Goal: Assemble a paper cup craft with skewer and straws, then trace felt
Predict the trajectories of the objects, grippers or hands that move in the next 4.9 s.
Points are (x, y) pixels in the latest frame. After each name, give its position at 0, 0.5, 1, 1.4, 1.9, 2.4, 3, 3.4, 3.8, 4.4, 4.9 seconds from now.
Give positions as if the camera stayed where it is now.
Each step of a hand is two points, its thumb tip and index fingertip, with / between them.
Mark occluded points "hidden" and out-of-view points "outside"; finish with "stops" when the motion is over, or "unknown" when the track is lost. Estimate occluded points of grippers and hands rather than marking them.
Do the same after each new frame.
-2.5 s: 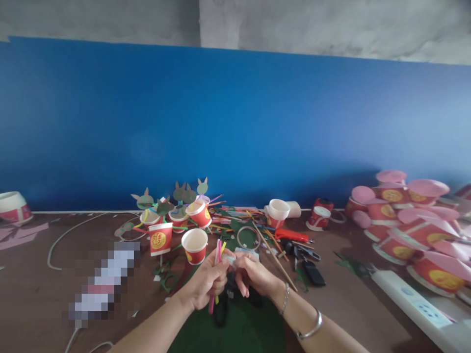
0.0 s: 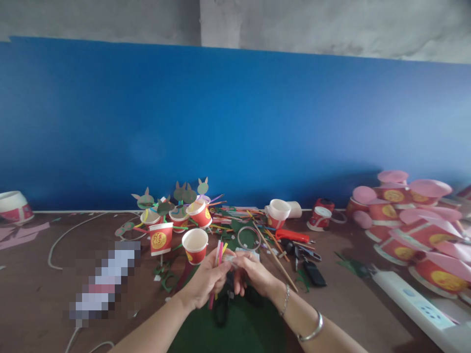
bundle of pink and yellow straws: (216, 275) (216, 274) (218, 272) (219, 272) (220, 272) (217, 272) (219, 273) (219, 273) (214, 268) stops
left hand: (231, 261)/(232, 257) (230, 259)/(230, 256) (241, 265)/(241, 263) (242, 266)/(242, 262) (243, 267)/(246, 265) (235, 263)/(237, 259) (240, 268)/(244, 265) (235, 262)/(235, 261) (228, 253)/(225, 243) (229, 253)/(228, 258) (230, 253)/(226, 262)
right hand: (231, 258)/(228, 269) (233, 259)/(227, 267) (226, 259)/(225, 276) (231, 266)/(227, 278) (236, 270)/(223, 276) (233, 267)/(228, 286) (233, 270)/(223, 281) (233, 273)/(223, 279) (229, 258)/(234, 264) (234, 263)/(234, 265) (233, 266)/(228, 251)

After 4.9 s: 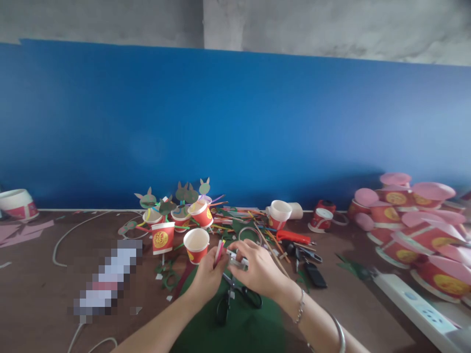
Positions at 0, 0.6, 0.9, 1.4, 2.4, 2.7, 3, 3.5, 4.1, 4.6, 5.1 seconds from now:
bundle of pink and yellow straws: (215, 265) (215, 265) (215, 267) (223, 276) (226, 285) (224, 282) stops
small roll of clear tape: (235, 257) (235, 254) (238, 253) (241, 242) (238, 244) (238, 244) (238, 244) (240, 241) stops
left hand: (231, 252)/(227, 262) (232, 255)/(226, 264) (230, 251)/(227, 256) (237, 258)/(237, 265) (238, 263)/(246, 275) (239, 264)/(246, 270) (231, 251)/(242, 272) (233, 254)/(240, 262) (233, 255)/(239, 263) (236, 256)/(238, 268) (235, 257)/(241, 269)
right hand: (234, 266)/(229, 251) (236, 260)/(230, 253) (239, 255)/(234, 258) (235, 247)/(238, 237) stops

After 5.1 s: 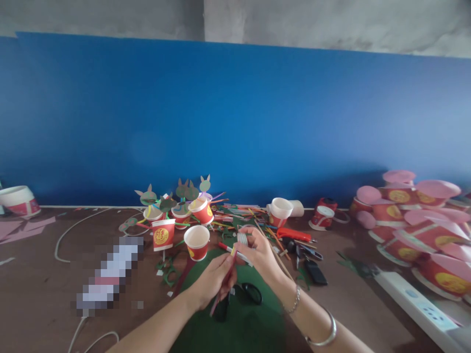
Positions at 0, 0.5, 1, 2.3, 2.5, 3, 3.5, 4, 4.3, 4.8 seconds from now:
bundle of pink and yellow straws: (224, 278) (224, 278) (226, 281) (221, 277) (221, 278) (223, 273) (223, 269) (223, 269) (222, 270) (220, 273)
small roll of clear tape: (242, 238) (241, 239) (243, 239) (243, 249) stops
left hand: (236, 254)/(241, 266) (235, 253)/(238, 262) (237, 256)/(239, 263) (236, 251)/(235, 265) (236, 252)/(235, 265) (232, 255)/(233, 268) (233, 249)/(229, 256) (234, 248)/(232, 257) stops
right hand: (236, 243)/(240, 234) (236, 243)/(240, 234) (238, 247)/(239, 236) (233, 249)/(233, 257) (233, 250)/(233, 257) (232, 249)/(236, 259) (237, 251)/(232, 238) stops

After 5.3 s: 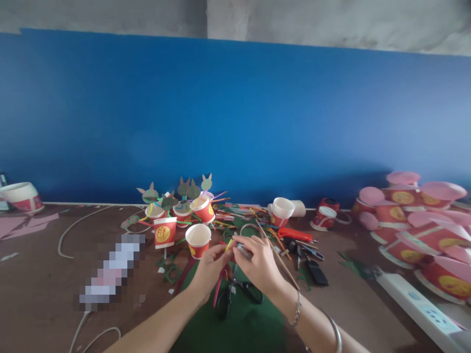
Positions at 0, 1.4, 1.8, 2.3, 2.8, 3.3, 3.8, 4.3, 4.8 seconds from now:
left hand: (236, 249)/(237, 253) (239, 252)/(243, 257) (238, 250)/(239, 256) (233, 246)/(232, 253) (232, 247)/(231, 254) (231, 245)/(229, 254) (241, 259)/(234, 263) (243, 267)/(232, 268) (245, 267)/(236, 268)
right hand: (237, 249)/(231, 238) (236, 245)/(236, 251) (236, 246)/(237, 253) (237, 250)/(231, 242) (236, 250)/(231, 242) (241, 254)/(230, 242) (240, 261)/(231, 245) (238, 252)/(231, 247) (235, 253)/(231, 245)

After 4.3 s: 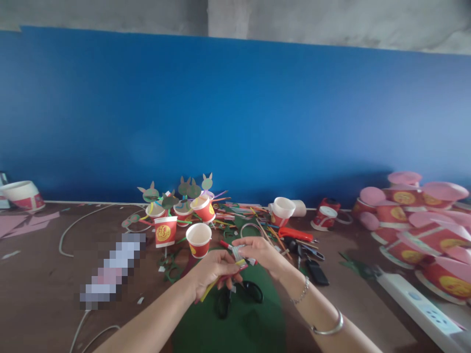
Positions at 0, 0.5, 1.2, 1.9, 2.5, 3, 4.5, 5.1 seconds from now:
small roll of clear tape: (238, 252) (236, 251) (231, 248) (231, 252) (237, 248) (238, 247) (249, 249) (249, 248)
left hand: (244, 266)/(233, 267) (245, 266)/(237, 267) (243, 266)/(240, 273) (236, 257)/(232, 268) (232, 248)/(231, 254) (229, 250)/(229, 250) (235, 247)/(231, 257) (236, 246)/(234, 256)

